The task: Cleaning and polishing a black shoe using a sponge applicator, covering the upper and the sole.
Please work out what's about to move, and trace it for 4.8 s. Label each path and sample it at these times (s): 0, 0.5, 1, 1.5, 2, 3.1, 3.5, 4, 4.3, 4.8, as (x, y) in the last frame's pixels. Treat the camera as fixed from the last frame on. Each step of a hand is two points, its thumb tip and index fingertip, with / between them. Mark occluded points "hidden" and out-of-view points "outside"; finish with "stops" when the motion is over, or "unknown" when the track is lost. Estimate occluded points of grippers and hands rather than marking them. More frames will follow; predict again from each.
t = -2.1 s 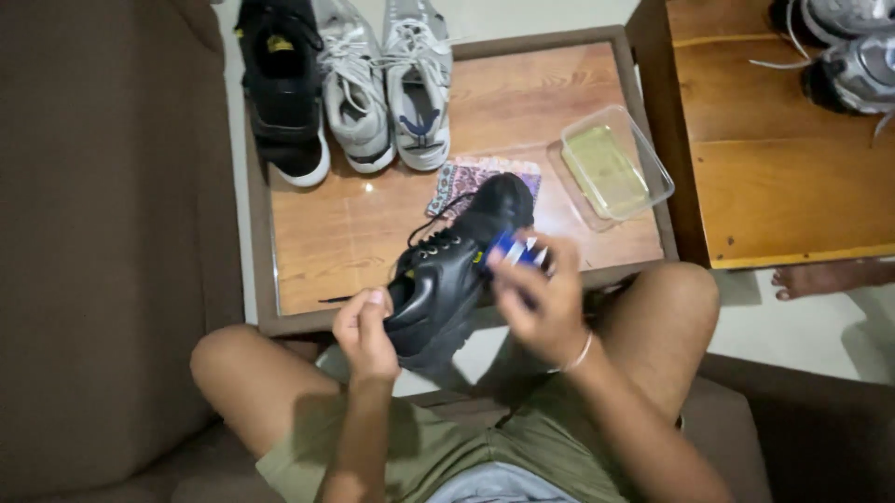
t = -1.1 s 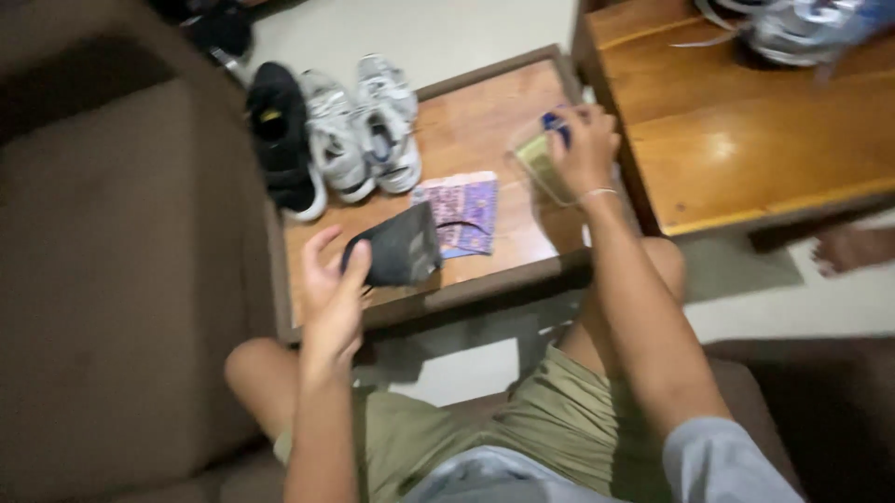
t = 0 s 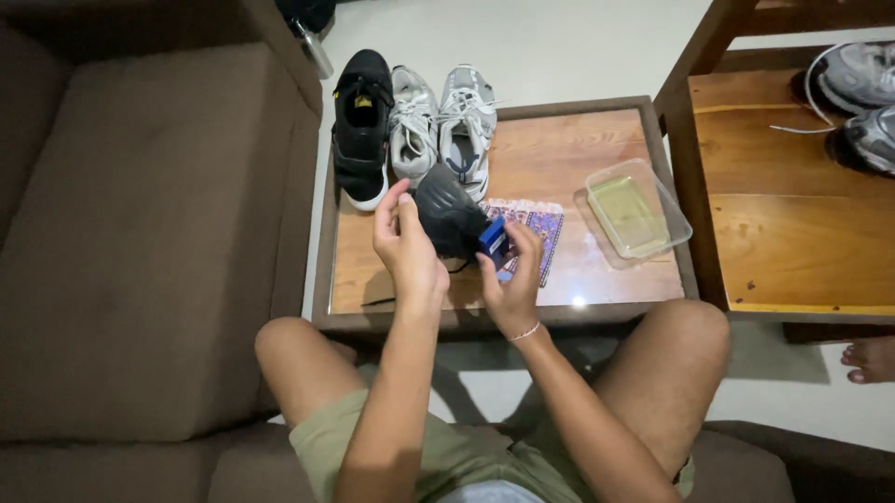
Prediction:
black lace-up leather shoe: (446, 211) (438, 211) (443, 227) (463, 230) (458, 229) (449, 251) stops
blue sponge applicator: (494, 242) (487, 244) (498, 264) (636, 193) (498, 216) (495, 237) stops
left hand: (404, 199)/(403, 184) (413, 192)/(398, 177) (410, 199)/(396, 181) (420, 207)/(439, 184) (418, 216)/(446, 192) (389, 258)/(416, 225) (382, 262)/(408, 227) (389, 264)/(413, 227) (391, 262)/(415, 227) (391, 256)/(417, 223)
right hand: (482, 251)/(507, 224) (473, 253)/(498, 218) (486, 270)/(506, 234) (621, 197)/(639, 168) (502, 229)/(505, 197) (489, 245)/(493, 218) (491, 249)/(494, 223) (483, 250)/(484, 223) (492, 249)/(495, 224) (485, 246)/(485, 220)

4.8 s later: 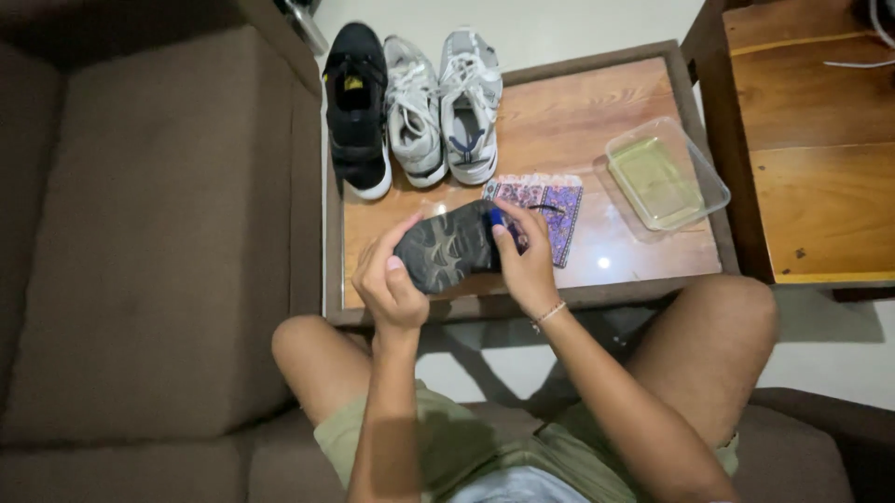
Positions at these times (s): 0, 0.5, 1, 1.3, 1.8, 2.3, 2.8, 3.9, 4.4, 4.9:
black lace-up leather shoe: (449, 247) (440, 255) (449, 257) (441, 261) (442, 293) (482, 258) (493, 250) (486, 247) (489, 268) (491, 274)
blue sponge applicator: (503, 224) (477, 237) (475, 254) (585, 178) (667, 155) (495, 255) (497, 257) (556, 196) (524, 220) (507, 238)
left hand: (391, 254)/(418, 215) (397, 262)/(422, 221) (403, 268)/(430, 228) (387, 271)/(370, 227) (390, 279)/(398, 287) (448, 284)/(429, 303) (460, 284)/(439, 302) (471, 298)/(455, 321) (495, 316)/(482, 337) (499, 319)/(486, 340)
right hand: (496, 228)/(495, 199) (479, 254)/(471, 223) (472, 273)/(460, 243) (582, 186)/(589, 157) (658, 167)/(671, 142) (495, 272)/(481, 255) (500, 269)/(479, 248) (537, 214)/(531, 188) (518, 243)/(501, 226) (510, 246)/(489, 230)

